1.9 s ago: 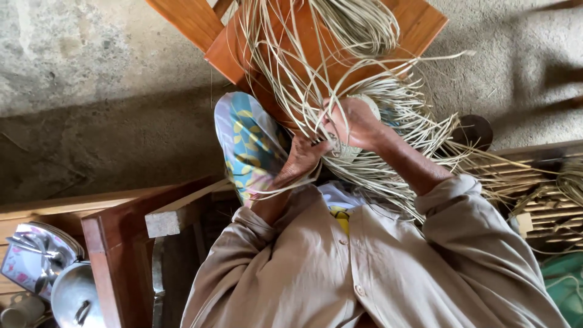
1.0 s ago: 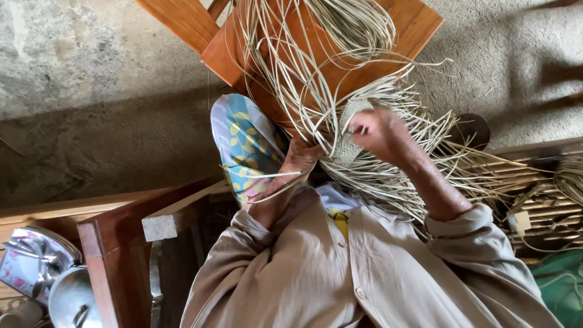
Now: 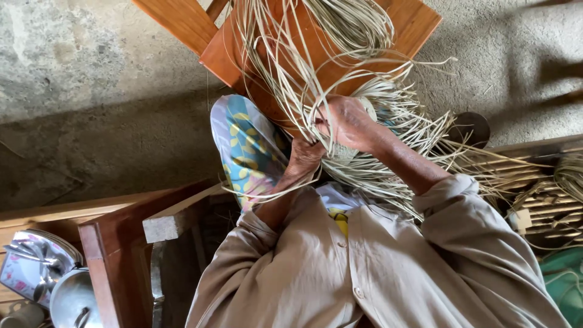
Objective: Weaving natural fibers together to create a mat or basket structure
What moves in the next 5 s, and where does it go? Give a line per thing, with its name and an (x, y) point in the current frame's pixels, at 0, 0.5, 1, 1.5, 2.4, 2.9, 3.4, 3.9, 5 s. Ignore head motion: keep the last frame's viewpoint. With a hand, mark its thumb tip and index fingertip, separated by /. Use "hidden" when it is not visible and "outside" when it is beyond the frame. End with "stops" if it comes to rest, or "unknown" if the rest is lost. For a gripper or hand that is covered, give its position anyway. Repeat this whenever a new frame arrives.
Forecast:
left hand: (339, 135)/(329, 142) (328, 138)/(328, 142) (323, 136)/(328, 142) (328, 143)/(316, 129) (333, 137)/(327, 133) (286, 123)/(296, 127) (334, 143)/(327, 144) (332, 145)/(324, 148) (322, 149)/(314, 150)
right hand: (317, 126)/(330, 122) (335, 129)/(340, 127) (335, 142)/(334, 139) (300, 182)/(312, 161) (337, 174)/(344, 170) (342, 172)/(347, 173) (336, 153)/(335, 144) (329, 143)/(331, 139) (333, 178)/(349, 163)

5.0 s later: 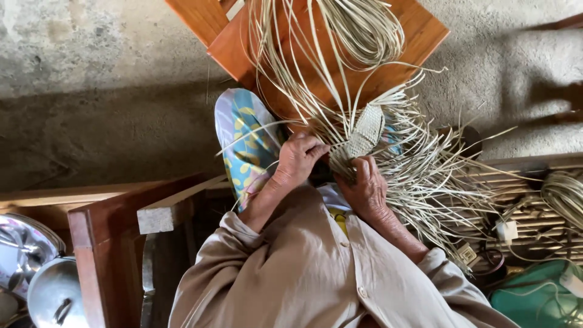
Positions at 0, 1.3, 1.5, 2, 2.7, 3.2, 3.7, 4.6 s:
left hand: (330, 148)/(321, 148) (342, 151)/(339, 151) (344, 152)/(340, 149) (341, 151)/(338, 149) (336, 149)/(334, 147) (331, 147)/(332, 142) (335, 148)/(332, 142) (331, 146)/(335, 151)
right hand: (336, 178)/(353, 164) (333, 191)/(347, 154) (333, 190)/(348, 155) (345, 192)/(360, 173) (345, 148)/(341, 136) (332, 140)/(332, 135) (333, 143)/(332, 140) (337, 151)/(334, 148)

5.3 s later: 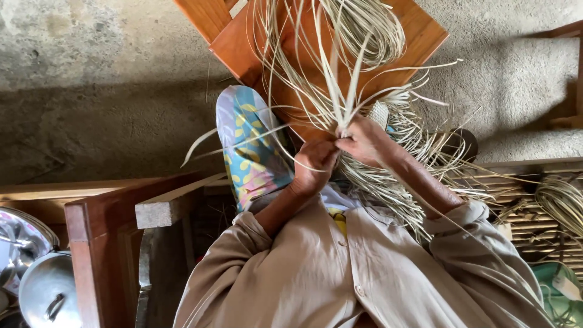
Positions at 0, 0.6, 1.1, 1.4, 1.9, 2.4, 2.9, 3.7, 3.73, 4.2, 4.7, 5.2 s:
left hand: (341, 148)/(339, 150) (337, 151)/(336, 151) (340, 150)/(335, 151) (345, 154)/(323, 160) (343, 151)/(342, 154) (332, 147)/(330, 156) (338, 154)/(337, 146) (333, 142)/(336, 135) (333, 142)/(336, 135) (331, 136)/(334, 131) (339, 137)/(331, 143) (343, 145)/(337, 134)
right hand: (338, 144)/(340, 138) (337, 142)/(330, 135) (343, 149)/(348, 148) (333, 141)/(337, 139) (340, 139)/(339, 141) (341, 151)/(346, 151) (338, 139)/(337, 142) (345, 139)/(347, 141) (345, 139)/(346, 140) (329, 174)/(335, 144) (436, 128)/(432, 137) (350, 194)/(348, 179)

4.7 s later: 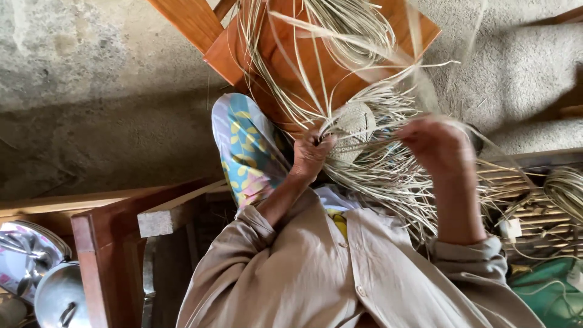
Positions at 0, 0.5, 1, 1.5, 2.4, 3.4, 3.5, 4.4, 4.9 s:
left hand: (334, 137)/(327, 142) (338, 144)/(332, 134) (242, 93)/(242, 100) (333, 146)/(322, 153) (331, 141)/(325, 142) (317, 154)/(305, 152) (330, 149)/(318, 147) (322, 156)/(320, 152) (321, 155)/(318, 152)
right hand: (428, 122)/(424, 131) (346, 193)/(342, 178) (349, 179)/(356, 183) (340, 171)/(348, 175) (327, 147)/(329, 143) (332, 178)/(345, 165) (332, 177)/(346, 165) (325, 191)/(328, 156) (360, 177)/(362, 149)

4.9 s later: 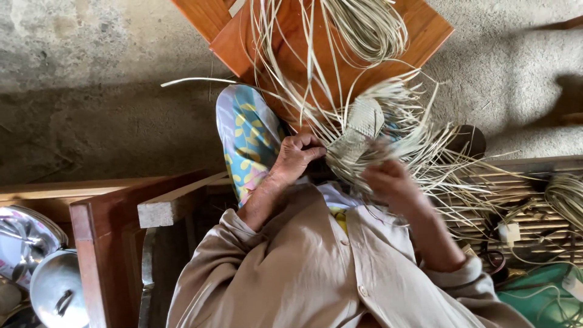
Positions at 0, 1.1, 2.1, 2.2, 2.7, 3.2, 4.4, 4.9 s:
left hand: (325, 152)/(322, 149) (326, 146)/(325, 140) (329, 146)/(329, 148) (329, 148)/(327, 146) (329, 143)/(329, 148) (338, 149)/(332, 149) (335, 149)/(330, 132) (326, 144)/(328, 132)
right hand: (365, 176)/(368, 148) (326, 142)/(326, 138) (332, 153)/(334, 150) (331, 146)/(332, 145) (331, 146)/(337, 144) (328, 143)/(343, 144) (333, 133)/(334, 136) (334, 134)/(336, 132)

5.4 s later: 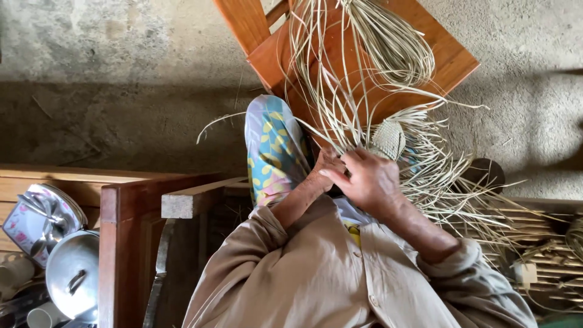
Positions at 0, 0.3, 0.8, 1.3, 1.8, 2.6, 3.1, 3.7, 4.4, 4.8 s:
partly woven straw basket with loose strands: (383, 149) (380, 147) (377, 149) (378, 146) (375, 152) (374, 152) (375, 150) (374, 149) (371, 154) (370, 152)
left hand: (333, 152)/(335, 147) (353, 159)/(348, 158) (351, 159)/(348, 151) (352, 159)/(350, 162) (360, 156)/(354, 164) (350, 164)/(352, 154) (348, 158)/(349, 156) (353, 151)/(352, 145) (331, 127)/(326, 132) (323, 123)/(320, 140)
right hand: (329, 167)/(346, 164) (339, 158)/(344, 167) (381, 179)/(386, 182) (359, 157)/(358, 154) (361, 149)/(362, 150) (364, 153)/(363, 153) (355, 168)/(362, 163) (468, 150)/(456, 162) (364, 190)/(374, 198) (361, 187)/(369, 195)

